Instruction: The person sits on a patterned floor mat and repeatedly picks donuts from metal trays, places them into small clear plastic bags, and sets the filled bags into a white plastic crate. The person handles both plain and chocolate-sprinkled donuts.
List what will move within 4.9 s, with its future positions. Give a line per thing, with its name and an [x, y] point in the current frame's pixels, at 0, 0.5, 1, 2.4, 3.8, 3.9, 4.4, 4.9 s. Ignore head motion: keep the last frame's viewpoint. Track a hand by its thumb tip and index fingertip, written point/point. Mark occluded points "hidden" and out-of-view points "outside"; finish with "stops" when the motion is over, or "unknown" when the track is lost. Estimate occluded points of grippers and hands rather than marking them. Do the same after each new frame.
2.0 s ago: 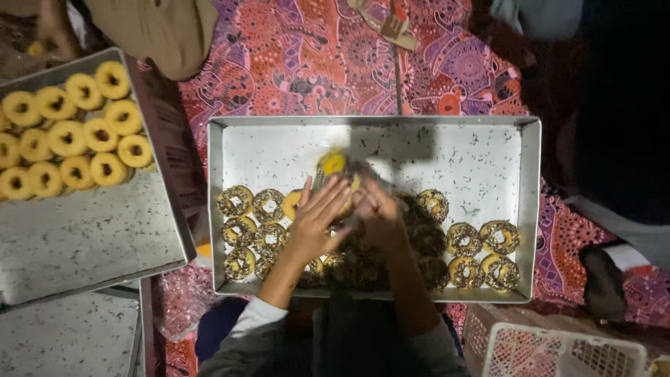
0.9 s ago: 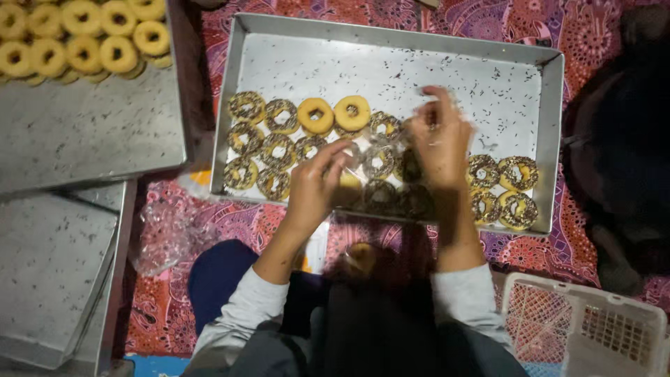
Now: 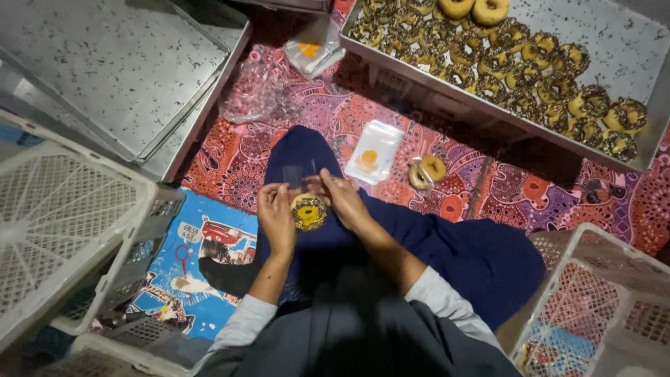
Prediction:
chocolate-sprinkled donut: [308, 212] [307, 198] [350, 182] [588, 353] outside hidden hidden hidden
clear bag with yellow logo: [306, 199] [305, 192] [350, 182] [588, 353] outside hidden hidden hidden
bagged donut: [430, 169] [430, 169] [430, 169] [601, 350] hidden hidden hidden hidden
bagged donut: [420, 178] [420, 178] [420, 178] [576, 344] hidden hidden hidden hidden
clear bag with yellow logo: [375, 151] [375, 151] [375, 151] [379, 154] [380, 157] [383, 156] [413, 146] [426, 151]
left hand: [282, 189]/[282, 189] [273, 172]/[280, 176] [337, 188]/[337, 189] [382, 160]/[383, 153] [371, 149]/[374, 143] [376, 149]/[376, 146] [415, 158]/[420, 155] [416, 136]/[419, 121]
right hand: [320, 181]/[309, 185] [318, 177]/[319, 167] [362, 194]/[362, 187] [567, 337]/[613, 354] outside [574, 372]/[591, 376] [521, 221]/[553, 205] [438, 157]/[445, 141]

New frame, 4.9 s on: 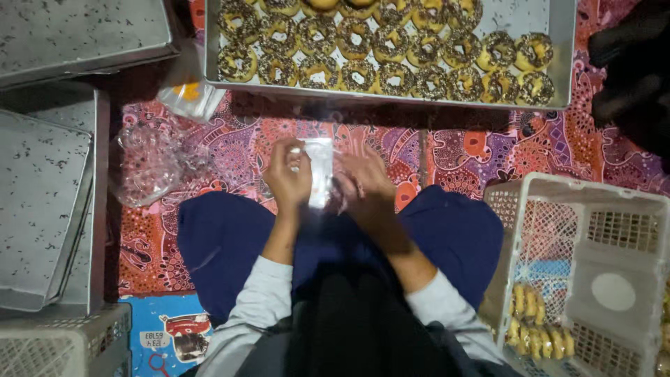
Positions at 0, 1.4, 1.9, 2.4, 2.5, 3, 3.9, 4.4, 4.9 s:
chocolate-sprinkled donut: [358, 2] [250, 123] [222, 185] [196, 275] [195, 278] [193, 266] [224, 247] [355, 165] [361, 165]
clear bag with yellow logo: [317, 171] [248, 120] [232, 175] [213, 254] [211, 256] [201, 251] [224, 246] [355, 165] [361, 165]
clear bag with yellow logo: hidden hidden hidden [282, 187] [282, 187] [282, 187] [282, 187] [307, 169] [291, 164]
left hand: [307, 151]/[301, 137] [200, 112]/[224, 75] [251, 201]/[229, 182] [179, 254]/[184, 245] [182, 251]/[188, 243] [168, 261]/[173, 247] [201, 260]/[204, 265] [303, 162]/[304, 155] [281, 149]/[269, 130]
right hand: [335, 168]/[335, 149] [270, 143]/[272, 96] [262, 190]/[252, 159] [207, 264]/[196, 260] [197, 265]/[186, 257] [245, 239]/[240, 229] [247, 234]/[250, 231] [353, 156]/[361, 141] [310, 156]/[313, 140]

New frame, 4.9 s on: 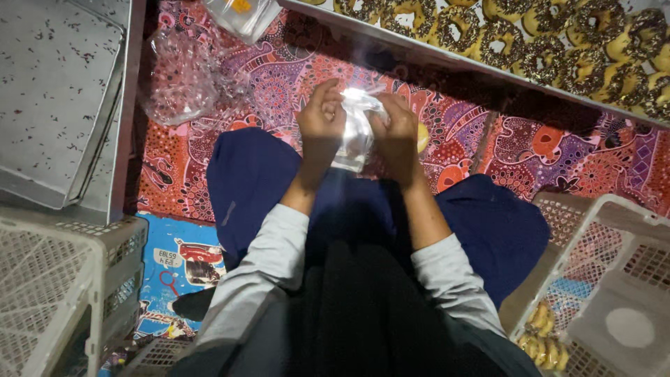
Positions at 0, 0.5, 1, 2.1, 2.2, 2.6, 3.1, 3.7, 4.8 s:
chocolate-sprinkled donut: hidden hidden outside [333, 107] [329, 106] [262, 217] [237, 229] [255, 230] [410, 136]
clear bag with yellow logo: [356, 126] [348, 110] [273, 70] [330, 99] [329, 101] [263, 211] [233, 225] [253, 226] [410, 136]
left hand: [344, 103]/[336, 78] [341, 109]/[339, 98] [241, 59]/[263, 52] [285, 86]/[317, 62] [312, 116]/[305, 82] [245, 198]/[252, 188] [241, 202]/[239, 194] [224, 205]/[239, 194] [351, 117]/[355, 103]
right hand: [372, 117]/[380, 101] [345, 137]/[346, 121] outside [343, 133]/[365, 94] [340, 133]/[361, 90] [292, 191]/[285, 169] [240, 201]/[227, 184] [268, 203]/[253, 193] [423, 121]/[430, 108]

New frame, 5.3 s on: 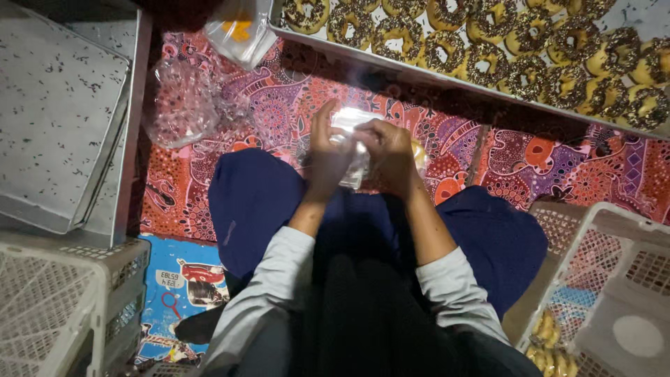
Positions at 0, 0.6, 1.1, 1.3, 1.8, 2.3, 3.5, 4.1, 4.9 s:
chocolate-sprinkled donut: [447, 9] [447, 9] outside [416, 16] [329, 103] [219, 224] [194, 226] [229, 227] [412, 149]
clear bag with yellow logo: [349, 152] [349, 121] [292, 90] [292, 81] [323, 77] [247, 190] [238, 198] [255, 205] [409, 147]
left hand: [350, 131]/[339, 108] [344, 122]/[344, 115] [258, 74]/[281, 71] [250, 71]/[277, 64] [316, 90]/[330, 61] [290, 209]/[277, 197] [211, 204]/[213, 189] [226, 202]/[232, 202] [398, 151]/[393, 152]
right hand: [362, 133]/[362, 127] [356, 145]/[351, 126] outside [411, 57]/[444, 10] [334, 118]/[352, 72] [283, 200]/[270, 170] [270, 199]/[261, 175] [270, 185]/[268, 181] [417, 148]/[428, 139]

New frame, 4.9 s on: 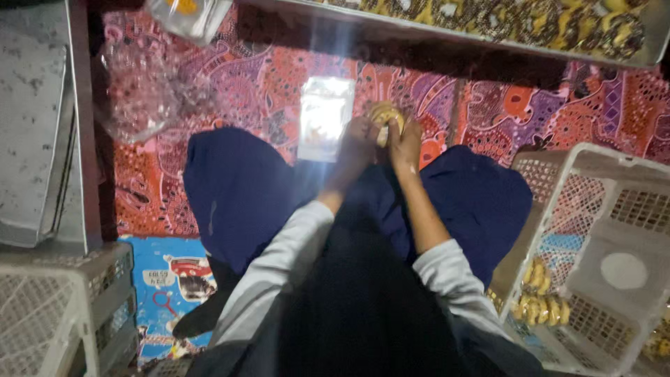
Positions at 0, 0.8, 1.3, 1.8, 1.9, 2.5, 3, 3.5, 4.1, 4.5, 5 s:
chocolate-sprinkled donut: [385, 124] [580, 262] [567, 314] hidden hidden hidden hidden hidden hidden hidden hidden
clear bag with yellow logo: [385, 124] [580, 262] [567, 314] hidden hidden hidden hidden hidden hidden hidden hidden
chocolate-sprinkled donut: [385, 120] [579, 260] [567, 310] hidden hidden hidden hidden hidden hidden hidden hidden
clear bag with yellow logo: [385, 120] [579, 260] [567, 310] hidden hidden hidden hidden hidden hidden hidden hidden
chocolate-sprinkled donut: [385, 117] [576, 262] [572, 304] hidden hidden hidden hidden hidden hidden hidden hidden
clear bag with yellow logo: [385, 117] [582, 259] [572, 304] hidden hidden hidden hidden hidden hidden hidden hidden
chocolate-sprinkled donut: outside outside outside outside outside outside outside [337, 73] [259, 175] [224, 193] [234, 184]
clear bag with yellow logo: [326, 117] [330, 120] [324, 120] [427, 134] [446, 118] [409, 66] [307, 67] [315, 61] [251, 159] [215, 184] [223, 176]
left hand: [374, 123]/[369, 125] [343, 118]/[340, 105] [324, 112]/[323, 112] [425, 152]/[438, 145] [436, 153]/[449, 137] [390, 127]/[388, 121] [279, 52]/[294, 48] [252, 46]/[278, 23] [246, 170]/[251, 159] [201, 171]/[201, 162] [193, 188]/[189, 173]
right hand: [393, 118]/[404, 107] [576, 260]/[602, 249] [540, 277]/[551, 273] [500, 176]/[533, 156] [446, 136]/[451, 120] [396, 125]/[407, 101] outside [334, 99]/[350, 54] [266, 158]/[251, 142] [208, 193]/[204, 181] [258, 172]/[252, 169]

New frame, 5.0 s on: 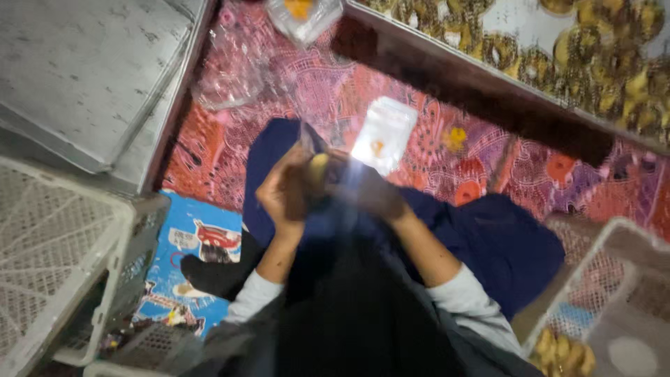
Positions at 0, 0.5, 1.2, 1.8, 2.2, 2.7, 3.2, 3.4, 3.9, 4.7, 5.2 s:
chocolate-sprinkled donut: [317, 173] [336, 185] [344, 167] [323, 161] [290, 165] [396, 159] [428, 185] stops
clear bag with yellow logo: [315, 162] [332, 183] [341, 167] [322, 158] [289, 165] [395, 159] [428, 185] stops
clear bag with yellow logo: [453, 140] [453, 140] [453, 140] [453, 140] [453, 140] [453, 140] [443, 133] [450, 131] [394, 144] [412, 135] [438, 99]
left hand: [293, 165]/[290, 151] [300, 170]/[305, 170] [320, 165]/[321, 157] [277, 137]/[278, 142] [312, 144]/[308, 144] [372, 160]/[370, 159] [410, 153]/[409, 142] [432, 131]/[422, 108] [384, 133]/[382, 124] [404, 141]/[401, 124] [416, 134]/[414, 116]
right hand: [339, 168]/[332, 165] [339, 166]/[336, 164] [352, 155]/[349, 155] [327, 141]/[325, 143] [282, 147]/[280, 147] [385, 159]/[391, 154] [463, 124]/[469, 125] [455, 140]/[453, 133] [428, 146]/[435, 141] [408, 144]/[406, 134] [426, 137]/[438, 115]

